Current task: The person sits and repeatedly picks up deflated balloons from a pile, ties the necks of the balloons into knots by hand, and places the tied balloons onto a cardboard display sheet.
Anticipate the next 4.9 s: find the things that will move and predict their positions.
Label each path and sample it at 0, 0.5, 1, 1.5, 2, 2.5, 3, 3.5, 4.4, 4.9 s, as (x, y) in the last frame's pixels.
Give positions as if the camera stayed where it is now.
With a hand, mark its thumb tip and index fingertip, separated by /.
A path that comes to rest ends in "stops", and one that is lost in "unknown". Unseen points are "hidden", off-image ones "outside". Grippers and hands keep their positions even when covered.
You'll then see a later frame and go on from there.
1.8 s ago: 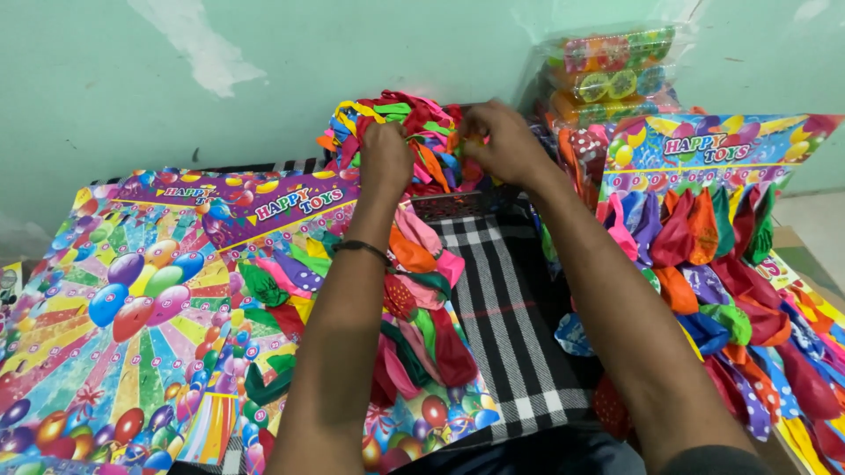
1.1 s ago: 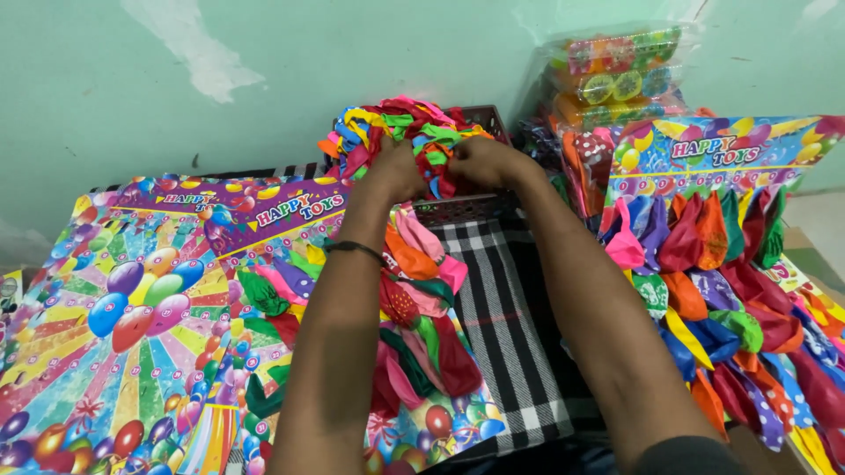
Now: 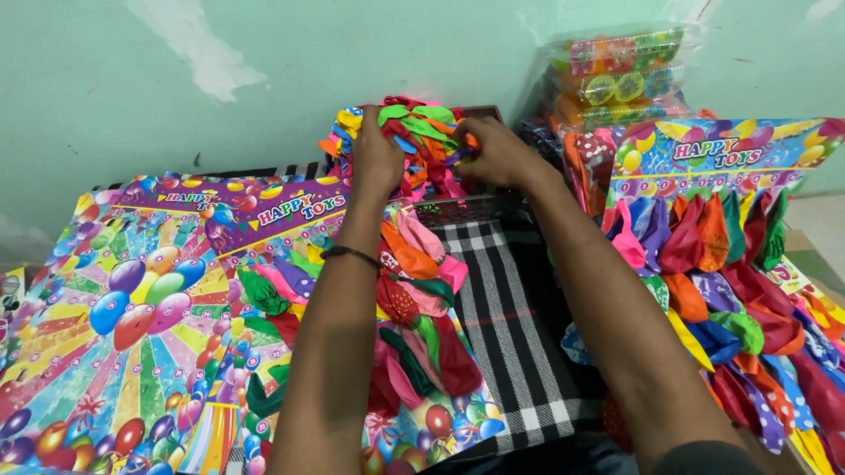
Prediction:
bright pink balloon: hidden hidden hidden hidden hidden hidden (462, 172) (464, 184) (483, 179) (497, 147)
pile of colorful deflated balloons: (407, 142) (403, 146) (422, 148) (425, 151) (415, 149) (417, 148) (413, 150) (401, 141) (419, 148) (425, 148)
left hand: (389, 141)/(388, 113) (453, 174)/(419, 153) (427, 129)/(428, 141) (396, 144)/(400, 130) (401, 153)/(403, 101) (421, 148)/(419, 146) (417, 168)/(420, 132) (435, 168)/(429, 127) (413, 159)/(405, 146) (429, 141)/(420, 131)
right hand: (454, 171)/(457, 140) (458, 173)/(456, 159) (482, 125)/(462, 129) (496, 120)/(478, 121) (466, 187)/(459, 167) (469, 131)/(453, 113) (476, 134)/(473, 126) (442, 151)/(439, 113) (470, 157)/(486, 162) (508, 122)/(520, 131)

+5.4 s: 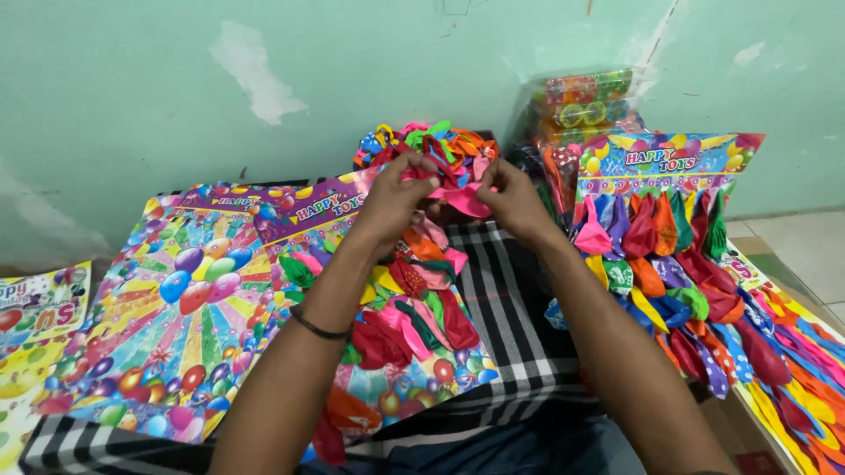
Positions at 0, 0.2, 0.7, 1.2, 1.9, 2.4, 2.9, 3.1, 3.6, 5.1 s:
bright pink balloon: (461, 198) (416, 252) (409, 323) (395, 347) (390, 347) (380, 343) (381, 408) (376, 398) (365, 375) (364, 375)
left hand: (435, 184)/(436, 169) (419, 214)/(421, 211) (402, 276)/(403, 259) (389, 297)/(387, 270) (372, 296)/(380, 275) (370, 294)/(364, 281) (307, 361)/(281, 359) (301, 374)/(285, 359) (277, 351)/(270, 341) (283, 356)/(265, 347)
right hand: (482, 189)/(482, 186) (435, 245)/(435, 209) (418, 267)/(412, 271) (400, 285)/(396, 275) (392, 288)/(388, 276) (377, 300)/(372, 284) (341, 381)/(334, 373) (345, 379)/(338, 372) (343, 374)/(330, 358) (339, 378)/(337, 364)

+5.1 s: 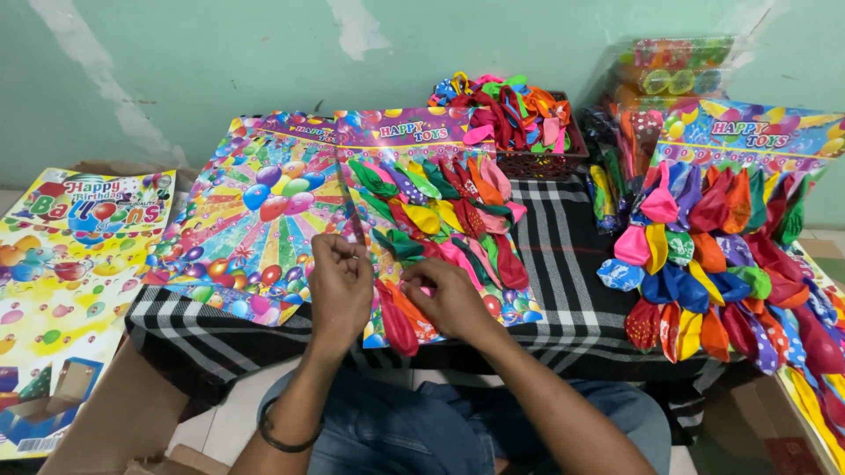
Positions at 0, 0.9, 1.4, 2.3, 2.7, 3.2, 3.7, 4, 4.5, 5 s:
bright pink balloon: (425, 292) (423, 293) (424, 289) (412, 323) (423, 327) (424, 323) stops
pale pink balloon: hidden hidden hidden hidden hidden hidden (557, 108) (538, 127) (444, 178) (446, 183)
left hand: (359, 259)/(346, 247) (359, 258)/(345, 248) (354, 257)/(339, 252) (398, 329)/(414, 300) (416, 314)/(423, 287) (540, 139)/(543, 131) (546, 120)/(546, 118) (521, 127)/(532, 127) (449, 159)/(453, 143) (449, 169)/(449, 162)
right hand: (403, 290)/(401, 278) (404, 292)/(401, 281) (405, 289)/(400, 276) (428, 335)/(433, 338) (475, 324)/(460, 306) (550, 137)/(551, 135) (575, 102)/(565, 101) (557, 125)/(542, 106) (450, 155)/(450, 150) (461, 166)/(461, 155)

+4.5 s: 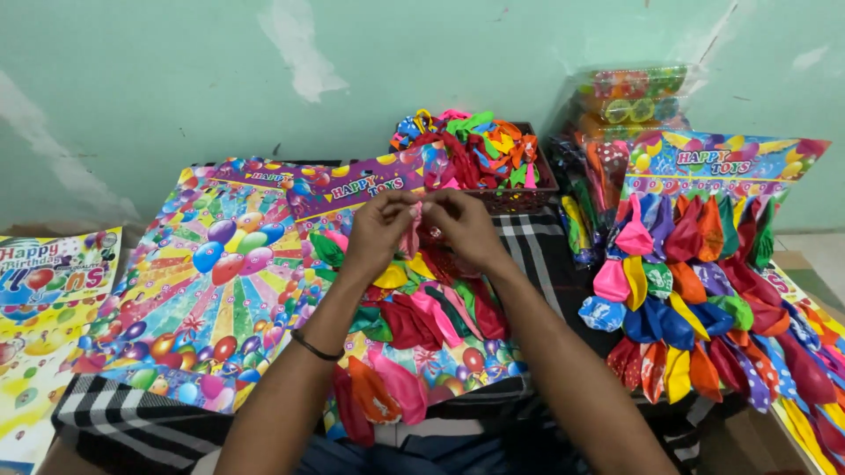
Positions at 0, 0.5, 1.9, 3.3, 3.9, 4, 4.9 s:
pale pink balloon: (413, 231) (416, 236) (419, 246) (418, 246) (424, 247) (424, 247) (432, 299)
left hand: (417, 211)/(419, 194) (418, 220)/(418, 213) (422, 222)/(420, 207) (414, 215)/(411, 205) (413, 216)/(413, 206) (413, 216)/(413, 207) (389, 282)/(351, 271)
right hand: (417, 208)/(417, 201) (430, 218)/(429, 206) (424, 220)/(420, 208) (421, 215)/(416, 205) (422, 213)/(418, 204) (419, 215)/(416, 203) (409, 270)/(402, 259)

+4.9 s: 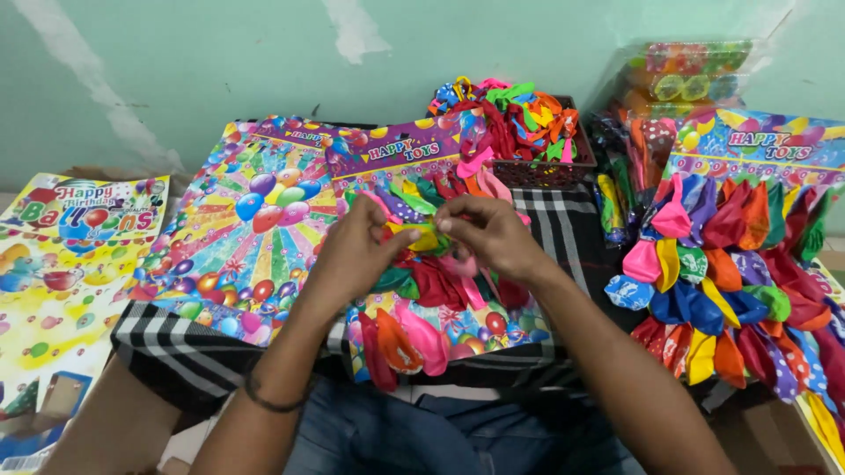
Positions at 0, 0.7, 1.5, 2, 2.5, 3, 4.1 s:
bright pink balloon: (422, 338) (422, 338) (422, 338) (422, 338) (422, 338) (434, 353) hidden
pale pink balloon: (459, 259) hidden hidden hidden hidden (448, 331) hidden
left hand: (419, 240)/(382, 227) (358, 286)/(349, 271) (360, 289)/(355, 279) (364, 287)/(353, 285) (358, 286)/(347, 283) (422, 345)/(436, 320) (561, 145)/(569, 129)
right hand: (439, 228)/(433, 218) (420, 308)/(412, 299) (423, 313)/(420, 301) (421, 310)/(422, 300) (432, 315)/(417, 280) (455, 347)/(452, 335) (580, 135)/(573, 130)

